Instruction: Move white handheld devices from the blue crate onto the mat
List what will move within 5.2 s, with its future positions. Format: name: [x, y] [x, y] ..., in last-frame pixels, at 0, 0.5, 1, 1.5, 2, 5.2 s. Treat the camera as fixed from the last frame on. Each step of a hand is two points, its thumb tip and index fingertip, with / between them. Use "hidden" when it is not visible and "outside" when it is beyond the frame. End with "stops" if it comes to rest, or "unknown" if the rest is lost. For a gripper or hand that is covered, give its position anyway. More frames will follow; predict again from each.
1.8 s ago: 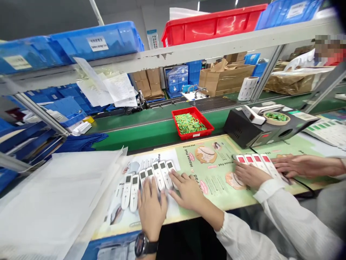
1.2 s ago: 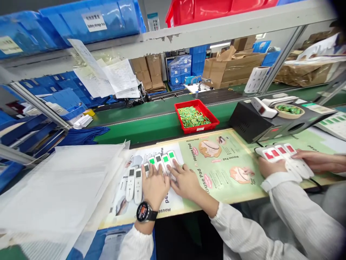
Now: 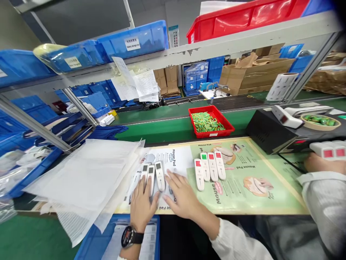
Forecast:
first set of four white handheld devices: [210, 168] [210, 168] [216, 166] [249, 165] outside outside
first set of three white handheld devices: [152, 178] [157, 175] [188, 168] [217, 162] [222, 162] [222, 162]
second set of three white handheld devices: hidden hidden hidden hidden outside [192, 169]
left hand: [155, 193]/[150, 178] [158, 192]/[158, 177] [200, 188]/[196, 172] [240, 192]/[224, 169] [140, 252]/[148, 248] unknown
right hand: [168, 196]/[167, 176] [159, 195]/[158, 177] [201, 170]/[204, 155] [229, 167]/[234, 155] [185, 234]/[180, 227] [186, 152]/[190, 150]

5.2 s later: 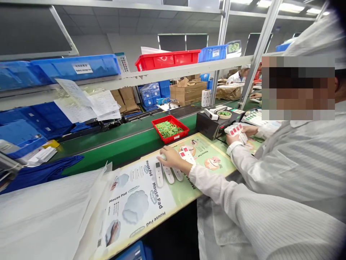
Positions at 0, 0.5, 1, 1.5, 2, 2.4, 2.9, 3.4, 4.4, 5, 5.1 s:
first set of three white handheld devices: [187, 155] [182, 159] [182, 161] [180, 159] [195, 155] [193, 150] [193, 154] [195, 155] [202, 155] [207, 153] [207, 153]
second set of three white handheld devices: [168, 172] [167, 172] [167, 172] [167, 172] [182, 166] [180, 164] [181, 164] [181, 163] [178, 163] stops
third set of white handheld devices: hidden hidden outside [154, 183] [170, 171] [169, 170] [170, 171] [168, 172] [167, 170] [164, 173] [164, 172]
right hand: [158, 158]/[161, 155] [177, 156]/[178, 155] [178, 154]/[177, 150] [175, 163]/[172, 156] [187, 159]/[184, 152] [186, 159]/[183, 150] [191, 152]/[188, 148] [190, 157]/[188, 150] [203, 161]/[199, 152] [184, 181]/[179, 170] [179, 179]/[176, 167]

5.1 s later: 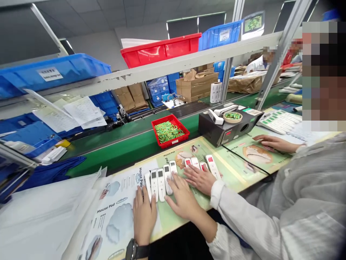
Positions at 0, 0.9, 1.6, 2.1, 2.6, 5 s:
second set of three white handheld devices: [170, 176] [170, 176] [193, 174] [209, 167] [208, 169] [204, 169]
third set of white handheld devices: [156, 184] [155, 182] [180, 176] [196, 172] [193, 173] [193, 173]
single white handheld device: [148, 186] [147, 185] [147, 189] [147, 187] [161, 178] [180, 172]
left hand: [152, 196]/[144, 186] [162, 195]/[161, 182] [186, 190]/[185, 177] [170, 191]/[161, 180] [177, 189]/[164, 180] outside
right hand: [168, 198]/[167, 181] [168, 191]/[166, 177] [191, 189]/[190, 175] [204, 183]/[206, 171] [205, 184]/[206, 176] [206, 182]/[208, 178]

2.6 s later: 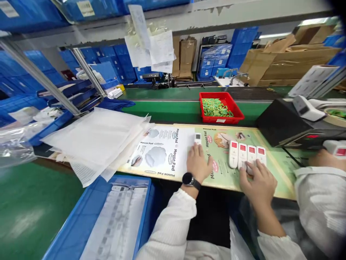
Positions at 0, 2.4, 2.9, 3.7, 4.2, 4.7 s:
single white handheld device: [198, 143] [217, 145] stops
white foam sheet: [116, 222] [42, 126] [73, 132] [99, 138] stops
fourth set of three white handheld devices: hidden hidden hidden [126, 195] [137, 200] [139, 206]
second set of four white handheld devices: hidden hidden hidden [117, 222] [134, 226] [138, 231]
left hand: [212, 158]/[200, 146] [62, 74]/[22, 53] unknown

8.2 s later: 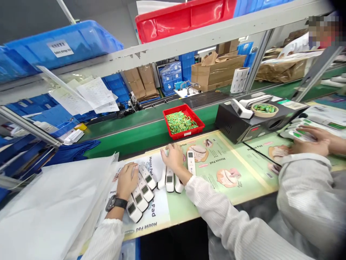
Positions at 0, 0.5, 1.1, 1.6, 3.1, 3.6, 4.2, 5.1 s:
fourth set of three white handheld devices: [170, 179] [169, 181] [170, 179] [167, 186] [161, 168] [166, 165] [176, 173] [176, 170]
second set of four white handheld devices: [139, 194] [141, 193] [138, 194] [148, 201] [140, 184] [144, 175] [151, 180] [150, 183]
left hand: [137, 169]/[139, 165] [162, 187]/[161, 183] [154, 184]/[156, 178] [151, 184]/[149, 173] [148, 181]/[146, 170] [154, 170]/[146, 163] [159, 172]/[148, 165] [182, 188]/[179, 173]
right hand: [162, 151]/[166, 150] [164, 145]/[161, 151] [162, 148]/[159, 152] [156, 182]/[158, 173] [155, 168]/[158, 154] [158, 166]/[163, 154] [172, 173]/[175, 160] [189, 181]/[188, 166]

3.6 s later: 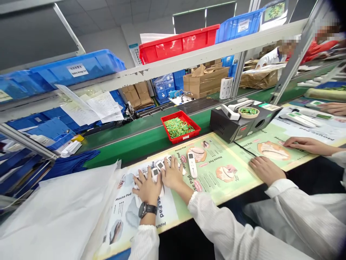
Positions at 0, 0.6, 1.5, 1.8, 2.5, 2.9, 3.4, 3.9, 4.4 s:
single white handheld device: [192, 164] [192, 164] [194, 162] [192, 162] [222, 154] [222, 153] [222, 153] [222, 153] hidden
fourth set of three white handheld devices: [171, 165] [181, 170] [181, 167] [180, 166] [210, 160] stops
second set of four white handheld devices: [149, 179] [157, 183] [156, 186] [156, 186] [156, 186] [156, 185] [155, 181] [181, 170] [194, 171]
left hand: [159, 173]/[149, 167] [164, 174]/[152, 168] [186, 187]/[182, 173] [188, 184]/[184, 171] [217, 182]/[214, 165] [167, 199]/[162, 186] [159, 198]/[155, 185] [189, 192]/[183, 177] outside
right hand: [162, 169]/[166, 158] [175, 174]/[178, 162] [192, 179]/[190, 166] [192, 179]/[189, 166] [218, 165]/[218, 156] [175, 190]/[171, 176] [164, 192]/[159, 182] [185, 180]/[186, 171] [195, 176]/[195, 167]

